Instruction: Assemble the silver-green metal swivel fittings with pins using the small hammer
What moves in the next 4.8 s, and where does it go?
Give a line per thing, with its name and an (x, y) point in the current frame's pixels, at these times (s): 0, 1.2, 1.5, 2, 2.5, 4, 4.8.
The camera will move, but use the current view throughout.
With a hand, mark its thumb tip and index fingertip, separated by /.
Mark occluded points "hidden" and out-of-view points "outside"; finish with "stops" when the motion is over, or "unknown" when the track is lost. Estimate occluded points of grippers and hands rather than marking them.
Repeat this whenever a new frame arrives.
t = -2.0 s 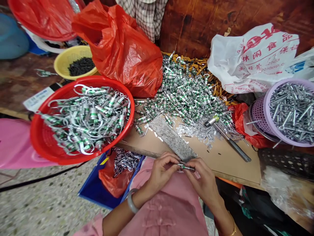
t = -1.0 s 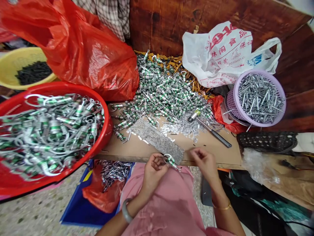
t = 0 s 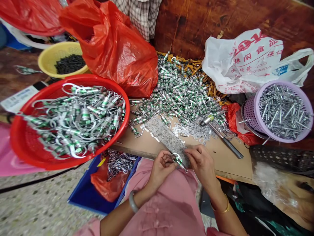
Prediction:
small hammer with dark handle: (221, 136) (220, 135) (222, 136) (209, 165) (208, 159) (211, 130) (219, 136)
left hand: (178, 163)/(171, 157) (178, 164)/(170, 156) (179, 164)/(171, 157) (180, 164)/(171, 157) (177, 163)/(168, 156) (162, 112)/(155, 102) (187, 125)/(188, 126)
right hand: (188, 152)/(184, 151) (212, 133)/(212, 130) (211, 129)/(211, 127) (205, 166)/(199, 157) (204, 160)/(201, 150) (206, 135)/(204, 130) (212, 130)/(207, 127)

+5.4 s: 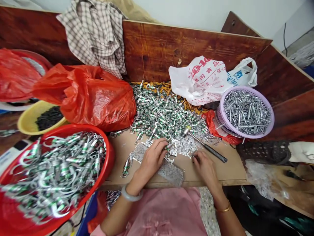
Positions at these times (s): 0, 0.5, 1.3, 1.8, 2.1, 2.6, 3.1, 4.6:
silver-green swivel hook fitting: (167, 148) (170, 167) (169, 175) (169, 176) (169, 178) (170, 182) (178, 194) (170, 186)
left hand: (166, 150)/(170, 146) (167, 170)/(170, 168) (167, 176)/(169, 177) (168, 176)/(169, 177) (166, 176)/(166, 177) (168, 184)/(170, 187) (177, 199)/(169, 188) (171, 187)/(162, 182)
right hand: (195, 157)/(193, 157) (180, 163)/(177, 162) (172, 173)/(172, 175) (171, 178)/(170, 177) (171, 180)/(171, 177) (174, 183)/(172, 183) (177, 190)/(181, 196) (176, 174)/(176, 176)

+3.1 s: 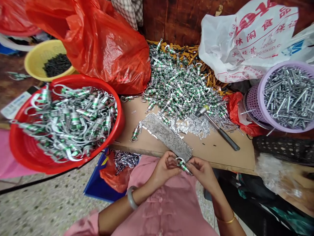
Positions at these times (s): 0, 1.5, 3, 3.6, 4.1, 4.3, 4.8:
small hammer with dark handle: (218, 128) (218, 128) (205, 165) (221, 126) stops
silver-green swivel hook fitting: (184, 167) (177, 159) (176, 158) (181, 158) (182, 161) (181, 161) (177, 162)
left hand: (183, 171)/(175, 160) (178, 159)/(170, 154) (177, 158)/(168, 153) (175, 158)/(179, 157) (177, 158)/(177, 160) (177, 159)/(177, 161) (177, 163)/(177, 163)
right hand: (185, 163)/(186, 169) (184, 150)/(183, 152) (199, 163)/(190, 155) (208, 129)/(206, 129) (205, 141)/(204, 142) (204, 142)/(203, 144) (179, 162)/(179, 164)

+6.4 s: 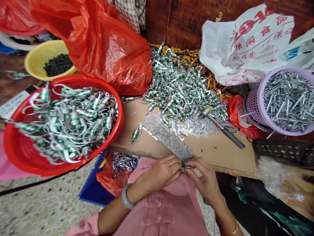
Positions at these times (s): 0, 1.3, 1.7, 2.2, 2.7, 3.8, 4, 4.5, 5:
small hammer with dark handle: (222, 128) (222, 128) (222, 128) (222, 128) (222, 128) (210, 163) (219, 138) (219, 130) (219, 130)
silver-green swivel hook fitting: (185, 168) (179, 161) (178, 160) (179, 161) (177, 159) (176, 159) (176, 160) (180, 163) (179, 162)
left hand: (181, 171)/(184, 174) (178, 161)/(170, 156) (178, 161)/(169, 156) (178, 161)/(170, 157) (176, 159)/(167, 154) (175, 160)/(167, 154) (175, 160)/(171, 151) (175, 159)/(179, 160) (176, 160)/(176, 163)
right hand: (187, 169)/(184, 167) (208, 138)/(206, 137) (189, 153)/(186, 153) (185, 154)/(183, 156) (203, 132)/(202, 130) (198, 157)/(189, 148) (208, 129)/(204, 124) (198, 141)/(197, 141) (184, 155)/(182, 156)

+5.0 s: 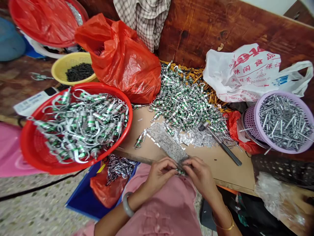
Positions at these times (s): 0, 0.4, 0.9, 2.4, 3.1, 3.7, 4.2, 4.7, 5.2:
small hammer with dark handle: (219, 143) (219, 143) (219, 143) (219, 143) (219, 143) (219, 143) (220, 142) (213, 176) (224, 157)
left hand: (178, 169)/(177, 172) (177, 170)/(177, 169) (176, 171)/(179, 173) (180, 173)/(172, 165) (180, 173)/(172, 166) (180, 173)/(172, 166) (178, 170)/(170, 163) (178, 171)/(170, 163) (137, 147)/(149, 141)
right hand: (186, 164)/(184, 165) (182, 172)/(178, 174) (182, 173)/(180, 170) (200, 150)/(197, 146) (184, 165)/(179, 164) (183, 163)/(180, 163) (210, 132)/(211, 131) (201, 170)/(193, 161) (213, 146)/(212, 139)

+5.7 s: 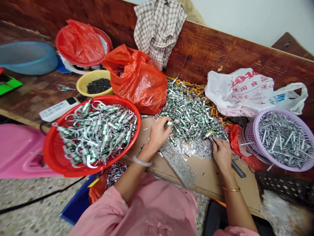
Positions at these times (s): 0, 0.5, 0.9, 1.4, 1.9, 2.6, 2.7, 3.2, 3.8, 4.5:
silver-green swivel hook fitting: (169, 123) (180, 159) (178, 166) (181, 175) (183, 175) (179, 175) (178, 174) (180, 175) (183, 181) (187, 191)
left hand: (170, 127)/(172, 122) (178, 161)/(182, 159) (176, 165)/(181, 167) (176, 172)/(177, 172) (178, 173)/(178, 175) (178, 175)/(177, 177) (178, 176)/(178, 177) (175, 172)/(175, 173) (180, 183)/(181, 186) (188, 191)/(178, 183)
right hand: (215, 142)/(212, 138) (193, 158)/(191, 159) (191, 156)/(189, 157) (193, 157)/(191, 160) (197, 159)/(195, 159) (183, 173)/(184, 175) (181, 175)/(181, 178) (182, 179)/(180, 175) (184, 183)/(183, 182) (192, 184)/(192, 192)

